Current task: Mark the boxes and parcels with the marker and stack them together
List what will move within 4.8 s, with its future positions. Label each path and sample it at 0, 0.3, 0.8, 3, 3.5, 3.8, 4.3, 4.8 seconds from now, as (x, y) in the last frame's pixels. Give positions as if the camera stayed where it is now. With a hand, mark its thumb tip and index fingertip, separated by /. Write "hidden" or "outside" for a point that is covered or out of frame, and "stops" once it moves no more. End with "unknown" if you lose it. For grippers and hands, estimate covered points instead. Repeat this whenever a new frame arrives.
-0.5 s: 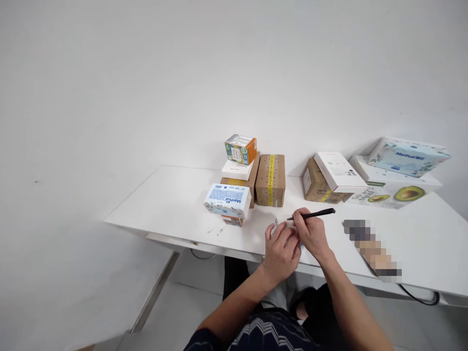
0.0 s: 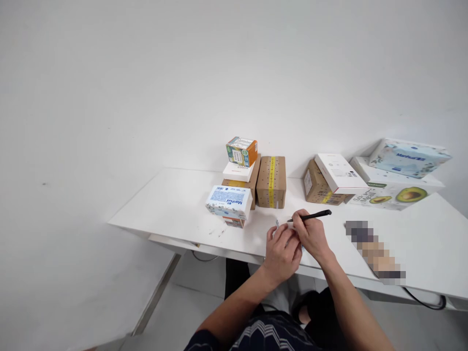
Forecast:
black marker pen: (309, 216) (352, 225) (315, 234) hidden hidden (318, 236) stops
smartphone with picture case: (374, 252) (374, 252) (374, 252) (312, 276) (309, 275) (358, 274) (375, 251) (373, 250)
small white and blue tissue pack: (289, 231) (296, 233) (296, 231) hidden hidden (295, 232) (298, 235) (300, 192)
right hand: (294, 213)/(294, 223) (335, 213)/(328, 212) (322, 232)/(312, 221) (324, 259)/(317, 264) (314, 256)/(287, 248) (378, 261)/(345, 245) (363, 249)/(371, 239) (362, 251)/(368, 242)

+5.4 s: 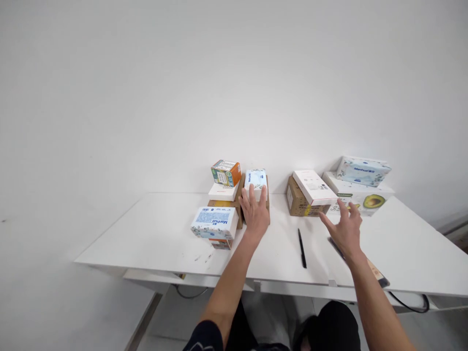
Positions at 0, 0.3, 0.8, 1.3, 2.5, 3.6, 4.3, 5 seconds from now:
black marker pen: (302, 248) (302, 248) (302, 248) (302, 248) (302, 248) (344, 251) (277, 240) (274, 243)
white power bank box: (314, 187) (311, 185) (295, 238) (280, 261) (273, 253) (274, 249) stops
left hand: (260, 207)/(264, 188) (270, 252)/(278, 236) (275, 253)/(271, 232) (280, 267)/(270, 248) (267, 262)/(265, 241) (262, 259)/(256, 243) (254, 254)/(256, 243) (254, 254)/(257, 244)
right hand: (322, 211)/(337, 200) (306, 195)/(320, 187) (329, 256)/(298, 247) (296, 276)/(294, 261) (300, 259)/(304, 244) (333, 248)/(339, 244) (261, 236)/(263, 245) (260, 238)/(264, 251)

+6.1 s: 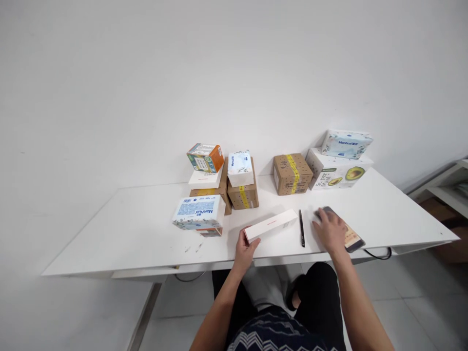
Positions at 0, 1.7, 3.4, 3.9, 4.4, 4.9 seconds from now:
smartphone with picture case: (341, 229) (274, 265) (267, 262) (267, 262) (272, 260) (342, 231)
white power bank box: (271, 226) (275, 228) hidden hidden (279, 224) (251, 217)
right hand: (316, 220)/(319, 210) (276, 252)/(264, 246) (274, 244)/(255, 248) (274, 243)/(256, 246) (279, 242)/(260, 241) (337, 224)/(339, 219)

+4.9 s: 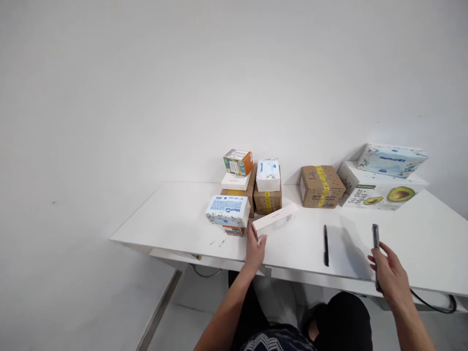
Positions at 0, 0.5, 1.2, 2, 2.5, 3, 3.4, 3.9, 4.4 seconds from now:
smartphone with picture case: (377, 255) (366, 243) (379, 246) stops
white power bank box: (275, 220) (272, 219) (272, 211) stops
brown dotted parcel with yellow tape and handwriting: (322, 186) (322, 186) (320, 183) (337, 224) (293, 254) (302, 251) (299, 252) (299, 251) (296, 256)
left hand: (264, 236)/(252, 222) (271, 239)/(274, 230) (272, 235)/(276, 232) (267, 231)/(269, 228) (250, 230)/(261, 226) (264, 252)/(264, 242) (268, 246)/(266, 235) (265, 254)/(264, 244) (258, 258)/(260, 248)
right hand: (372, 247)/(374, 242) (354, 241)/(359, 232) (308, 190)/(327, 179) (342, 255)/(363, 219) (320, 268)/(331, 240) (327, 268)/(331, 241) (329, 262)/(323, 247) (324, 271)/(324, 258) (331, 276)/(324, 258)

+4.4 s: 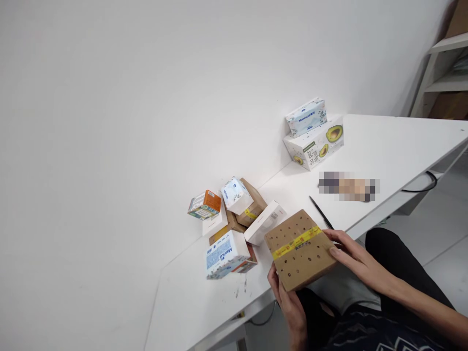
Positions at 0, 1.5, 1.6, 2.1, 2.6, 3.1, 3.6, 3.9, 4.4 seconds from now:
black marker pen: (322, 214) (322, 214) (322, 214) (317, 205) (335, 184) (296, 196) (288, 199) (287, 201) (285, 203)
brown dotted parcel with yellow tape and handwriting: (301, 251) (289, 240) (289, 240) (294, 236) (296, 233) stops
left hand: (275, 279)/(274, 265) (307, 254)/(308, 235) (305, 254)/(306, 237) (297, 249)/(295, 238) (297, 243)/(295, 230) (293, 229)/(295, 222) stops
right hand: (332, 247)/(321, 232) (327, 234)/(316, 236) (329, 234)/(321, 235) (318, 213)/(311, 208) (323, 186)/(320, 182) (281, 201)/(284, 201) (276, 212)/(276, 212) (277, 211)/(279, 213) (277, 212)/(279, 215)

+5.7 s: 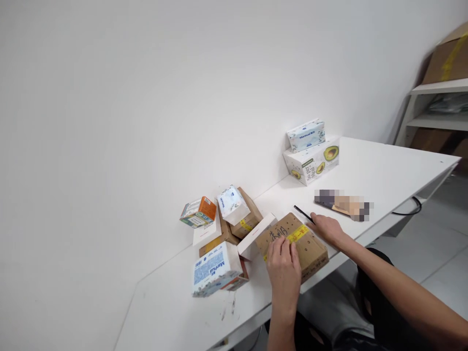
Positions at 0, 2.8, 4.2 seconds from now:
smartphone with picture case: (341, 205) (316, 253) (360, 212)
brown dotted parcel with yellow tape and handwriting: (292, 248) (281, 252) (310, 227)
left hand: (290, 246)/(293, 240) (292, 258)/(293, 243) (313, 265)/(307, 217)
right hand: (308, 224)/(313, 225) (314, 233)/(289, 237) (344, 236)/(329, 207)

